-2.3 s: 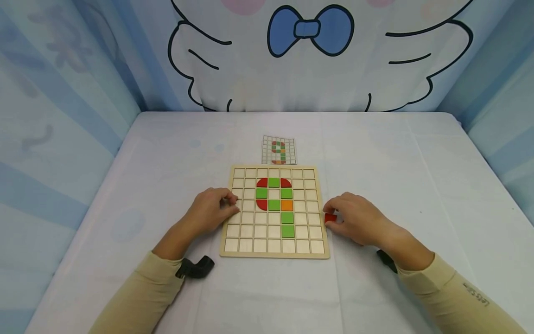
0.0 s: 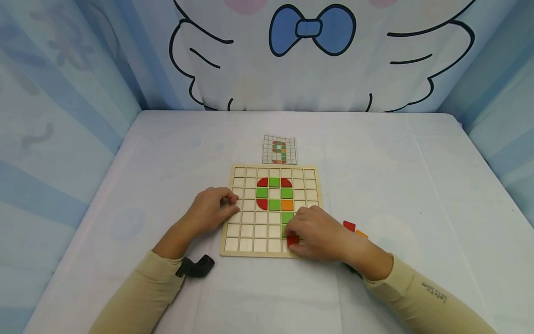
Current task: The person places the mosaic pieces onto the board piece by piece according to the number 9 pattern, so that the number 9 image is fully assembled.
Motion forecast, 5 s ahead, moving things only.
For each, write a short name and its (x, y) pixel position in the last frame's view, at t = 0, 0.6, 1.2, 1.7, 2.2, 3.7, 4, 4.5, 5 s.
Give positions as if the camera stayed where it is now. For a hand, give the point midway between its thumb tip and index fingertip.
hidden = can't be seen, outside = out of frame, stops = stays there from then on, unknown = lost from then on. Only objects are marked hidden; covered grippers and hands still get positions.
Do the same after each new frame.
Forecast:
right hand: (292, 240) (291, 242) (291, 242) (290, 242) (290, 241) (286, 244) (287, 243) (288, 239) (299, 227)

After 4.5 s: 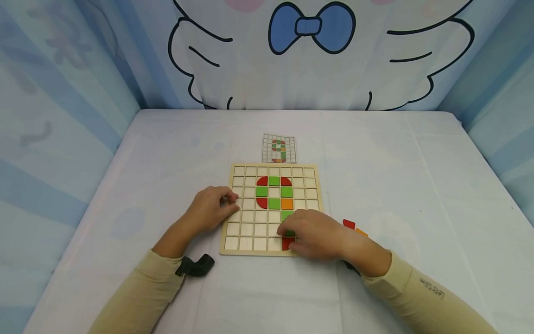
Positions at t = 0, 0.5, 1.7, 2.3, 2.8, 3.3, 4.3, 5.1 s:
orange square tile: (361, 233) hidden hidden hidden hidden (361, 233) (348, 224) (342, 222)
red quarter-circle tile: (350, 224) (350, 224) (350, 224) (350, 224) (350, 224) (350, 224) (340, 218) (336, 213)
right hand: (288, 238) (299, 226) (336, 218) (344, 221) (347, 224) (349, 227) (340, 220) (337, 217)

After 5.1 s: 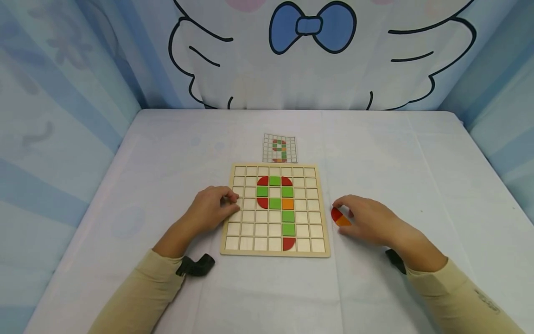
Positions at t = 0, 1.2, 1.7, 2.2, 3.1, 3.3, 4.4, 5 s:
orange square tile: (343, 222) (340, 219) (339, 215) (335, 216) (306, 220) (296, 226) (276, 238) (273, 241)
right hand: (338, 217) (341, 216) (341, 214) (338, 215) (309, 219) (299, 224) (278, 237) (275, 240)

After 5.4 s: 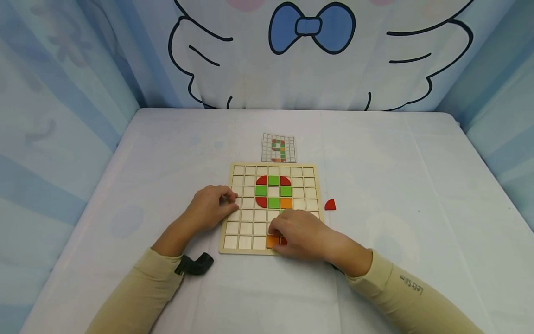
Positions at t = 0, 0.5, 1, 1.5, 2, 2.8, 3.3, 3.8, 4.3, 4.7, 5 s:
right hand: (276, 240) (278, 241) (278, 240) (278, 240) (277, 237) (311, 205) (327, 204) stops

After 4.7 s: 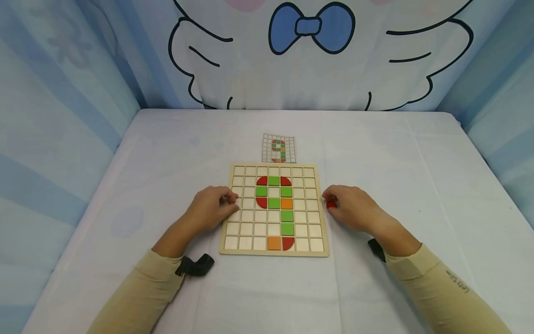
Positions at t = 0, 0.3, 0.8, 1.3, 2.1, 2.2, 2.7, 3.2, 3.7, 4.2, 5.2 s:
red quarter-circle tile: (331, 204) (331, 203) (330, 202) (329, 202) (327, 200) (325, 200) (306, 207) (287, 216) (273, 224) (265, 229) (262, 237)
right hand: (328, 202) (329, 201) (331, 202) (330, 201) (328, 199) (325, 199) (307, 206) (289, 215) (275, 223) (266, 227) (263, 236)

